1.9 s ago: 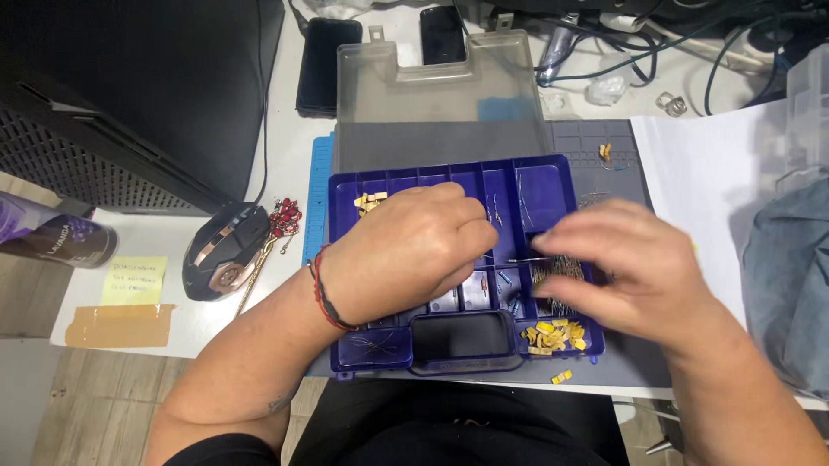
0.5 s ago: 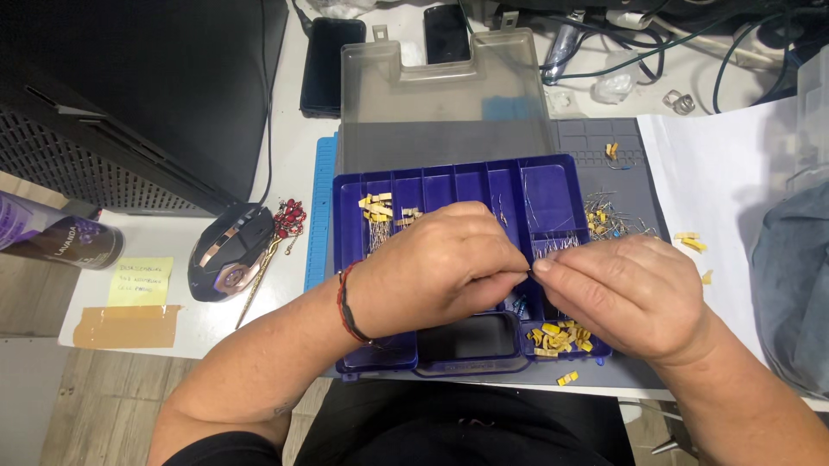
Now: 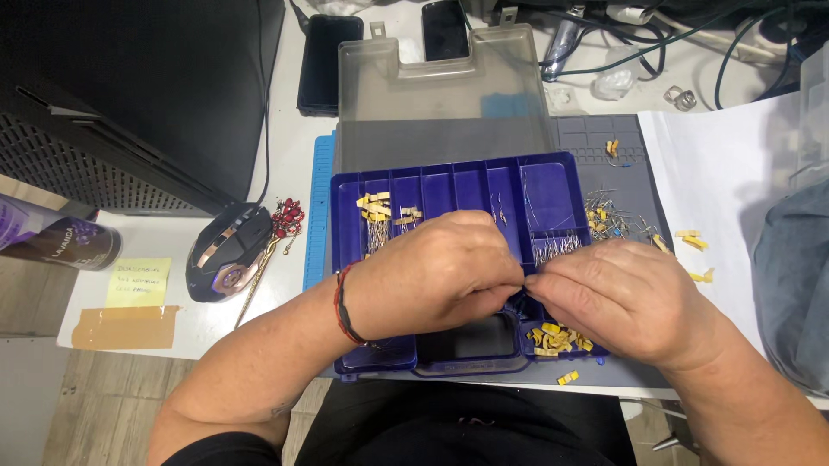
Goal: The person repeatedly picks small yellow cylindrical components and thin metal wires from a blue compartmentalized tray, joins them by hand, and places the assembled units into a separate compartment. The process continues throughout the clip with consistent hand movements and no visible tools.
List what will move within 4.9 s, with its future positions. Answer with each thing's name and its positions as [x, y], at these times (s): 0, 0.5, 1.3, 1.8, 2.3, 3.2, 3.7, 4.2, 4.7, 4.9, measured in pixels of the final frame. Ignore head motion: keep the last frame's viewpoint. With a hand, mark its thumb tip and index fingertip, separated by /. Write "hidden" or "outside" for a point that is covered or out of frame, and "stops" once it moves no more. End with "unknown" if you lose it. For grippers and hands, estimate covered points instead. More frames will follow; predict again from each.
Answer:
left hand: [514, 286]/[521, 287] [517, 276]/[521, 284] [519, 295]/[516, 298] [508, 292]/[496, 301] [519, 310]/[546, 254] [520, 278]/[533, 253] [515, 265]/[520, 265] [523, 269]/[520, 280] [364, 219]/[380, 228] [368, 216]/[379, 233]
right hand: [543, 296]/[537, 279] [537, 290]/[543, 270] [536, 309]/[543, 285] [570, 336]/[567, 311] [548, 290]/[547, 278] [553, 297]/[554, 282] [549, 289]/[550, 279] [538, 300]/[543, 288] [568, 239]/[578, 225] [588, 221]/[607, 206]

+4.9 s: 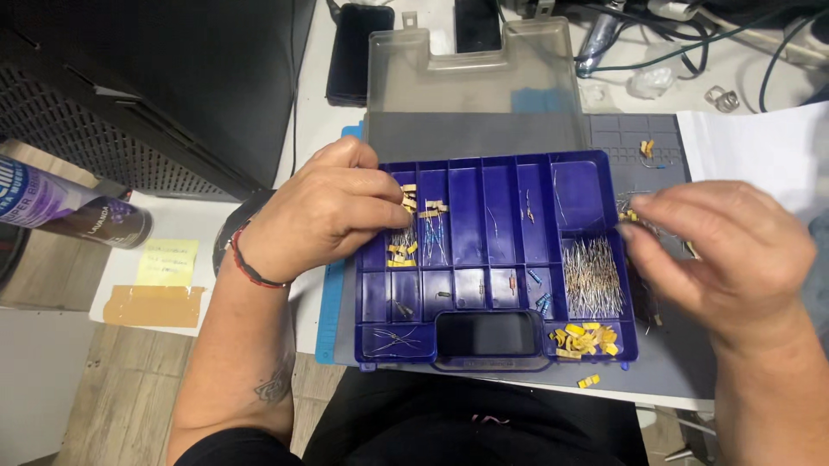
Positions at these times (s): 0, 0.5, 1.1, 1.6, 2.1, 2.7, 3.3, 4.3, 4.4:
bent wire resistor with yellow tape tab: hidden hidden hidden [657, 229] [633, 221] hidden hidden [569, 260] [564, 264]
left hand: [397, 204]/[407, 222] [408, 213]/[421, 222] [540, 270]/[553, 262] [528, 253]/[541, 245] [534, 260]/[541, 251] [523, 249]/[526, 242] [523, 248]/[526, 242] [552, 281]/[569, 241] [554, 278]/[564, 249]
right hand: [621, 219]/[643, 204] [682, 184]/[687, 176] [681, 244]/[686, 237] [668, 214]/[671, 214] [655, 223]/[655, 209] [688, 219]/[686, 204] [681, 248]/[679, 238] [594, 261]/[592, 257] [587, 266]/[585, 262]

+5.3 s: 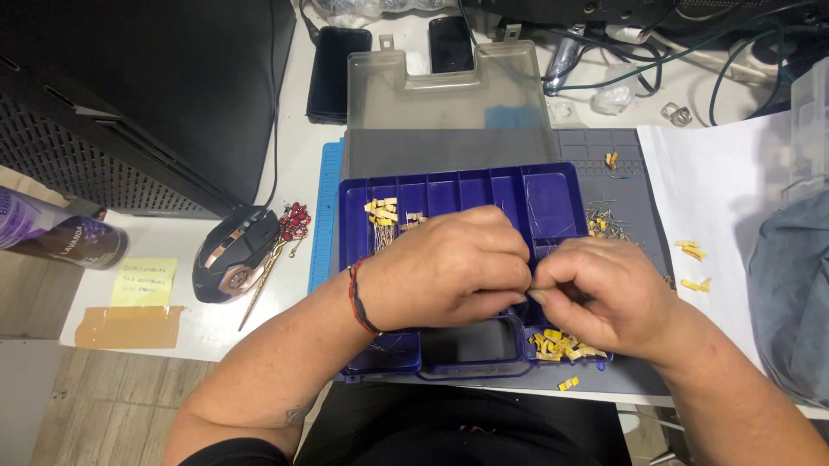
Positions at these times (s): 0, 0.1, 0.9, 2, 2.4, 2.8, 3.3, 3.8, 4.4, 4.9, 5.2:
left hand: [526, 291]/[514, 290] [523, 303]/[514, 303] [509, 249]/[504, 229] [531, 281]/[504, 289] [527, 275]/[504, 283] [525, 278]/[497, 295] [516, 265]/[488, 288] [522, 275]/[489, 296] [524, 271]/[490, 288] [528, 262]/[516, 275] [527, 273]/[514, 268]
right hand: [537, 288]/[544, 287] [536, 297]/[540, 301] [559, 303]/[565, 288] [548, 295]/[557, 301] [536, 292]/[544, 279] [541, 287]/[547, 293] [530, 283]/[540, 283] [534, 291]/[543, 292] [556, 297]/[566, 297] [534, 290]/[540, 278] [545, 279]/[556, 277]

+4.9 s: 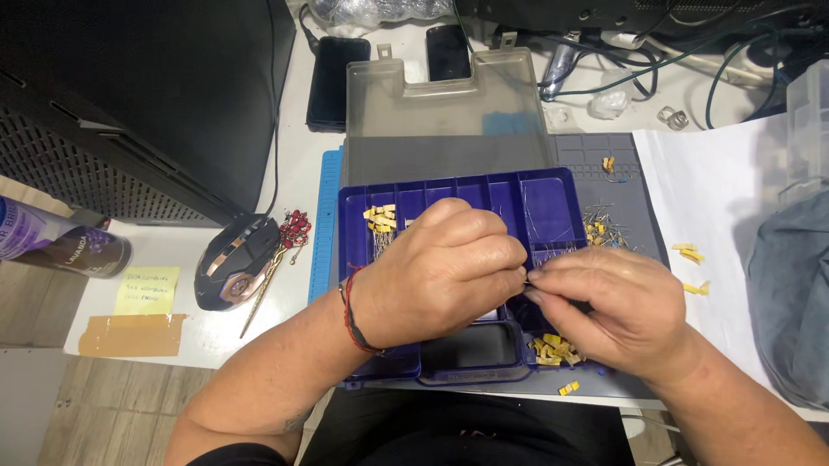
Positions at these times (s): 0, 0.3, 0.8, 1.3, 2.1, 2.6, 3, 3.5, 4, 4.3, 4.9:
bent wire resistor with yellow tape tab: [527, 283] [532, 282] [524, 291] [523, 299] [532, 299] [526, 310] [525, 316] [539, 298] [522, 306] [523, 315] [523, 303]
left hand: [522, 266]/[510, 279] [521, 277]/[509, 272] [513, 271]/[483, 293] [508, 283]/[480, 303] [529, 325]/[529, 293] [525, 303]/[498, 312] [517, 304]/[486, 316] [488, 283]/[466, 287] [523, 303]/[515, 308] [522, 303]/[504, 318] [518, 299]/[507, 301]
right hand: [530, 294]/[535, 281] [541, 282]/[551, 280] [534, 294]/[536, 290] [528, 307]/[539, 301] [538, 305]/[551, 299] [532, 323]/[538, 307] [536, 334]/[544, 318] [553, 308]/[562, 296] [528, 316]/[529, 302] [530, 320]/[535, 314] [526, 326]/[541, 281]

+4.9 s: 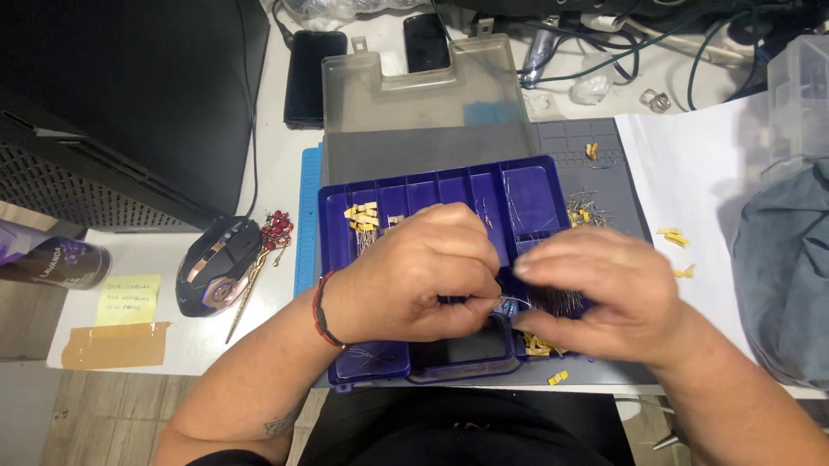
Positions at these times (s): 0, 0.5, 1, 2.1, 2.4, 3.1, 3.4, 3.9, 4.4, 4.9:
thin wire resistor with small beige body: hidden hidden hidden hidden hidden hidden hidden [605, 238] [626, 226] hidden
left hand: [502, 296]/[491, 298] [503, 297]/[491, 299] [501, 301]/[493, 294] [501, 282]/[495, 245] [494, 266]/[487, 244] [486, 259]/[480, 244] [489, 261]/[479, 247] [489, 264]/[478, 250] [490, 266]/[480, 252] [492, 271]/[477, 260]
right hand: [514, 321]/[526, 275] [520, 312]/[520, 301] [566, 305]/[571, 294] [581, 248]/[569, 249] [543, 263]/[532, 233] [631, 237]/[623, 224] [615, 247]/[619, 243] [615, 255]/[618, 251] [636, 245]/[636, 239] [637, 232]/[618, 221]

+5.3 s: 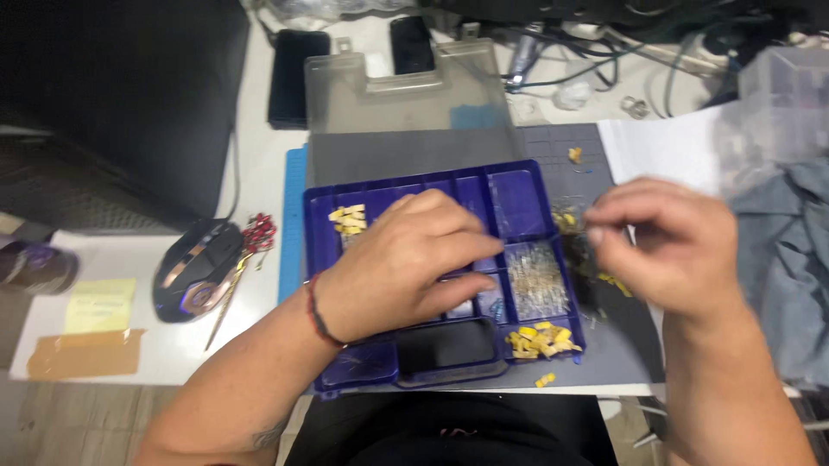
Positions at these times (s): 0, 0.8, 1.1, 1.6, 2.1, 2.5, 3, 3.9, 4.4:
left hand: [497, 287]/[500, 248] [496, 276]/[491, 279] [479, 276]/[464, 287] [480, 282]/[471, 294] [477, 291]/[468, 300] [476, 281]/[462, 296] [491, 288]/[491, 291] [497, 291]/[487, 293] [470, 270]/[462, 282]
right hand: [586, 229]/[594, 219] [508, 282]/[509, 274] [514, 282]/[525, 278] [507, 290]/[504, 274] [521, 296]/[515, 278] [546, 286]/[551, 252] [508, 295]/[504, 282] [511, 291]/[514, 280] [538, 279]/[550, 274]

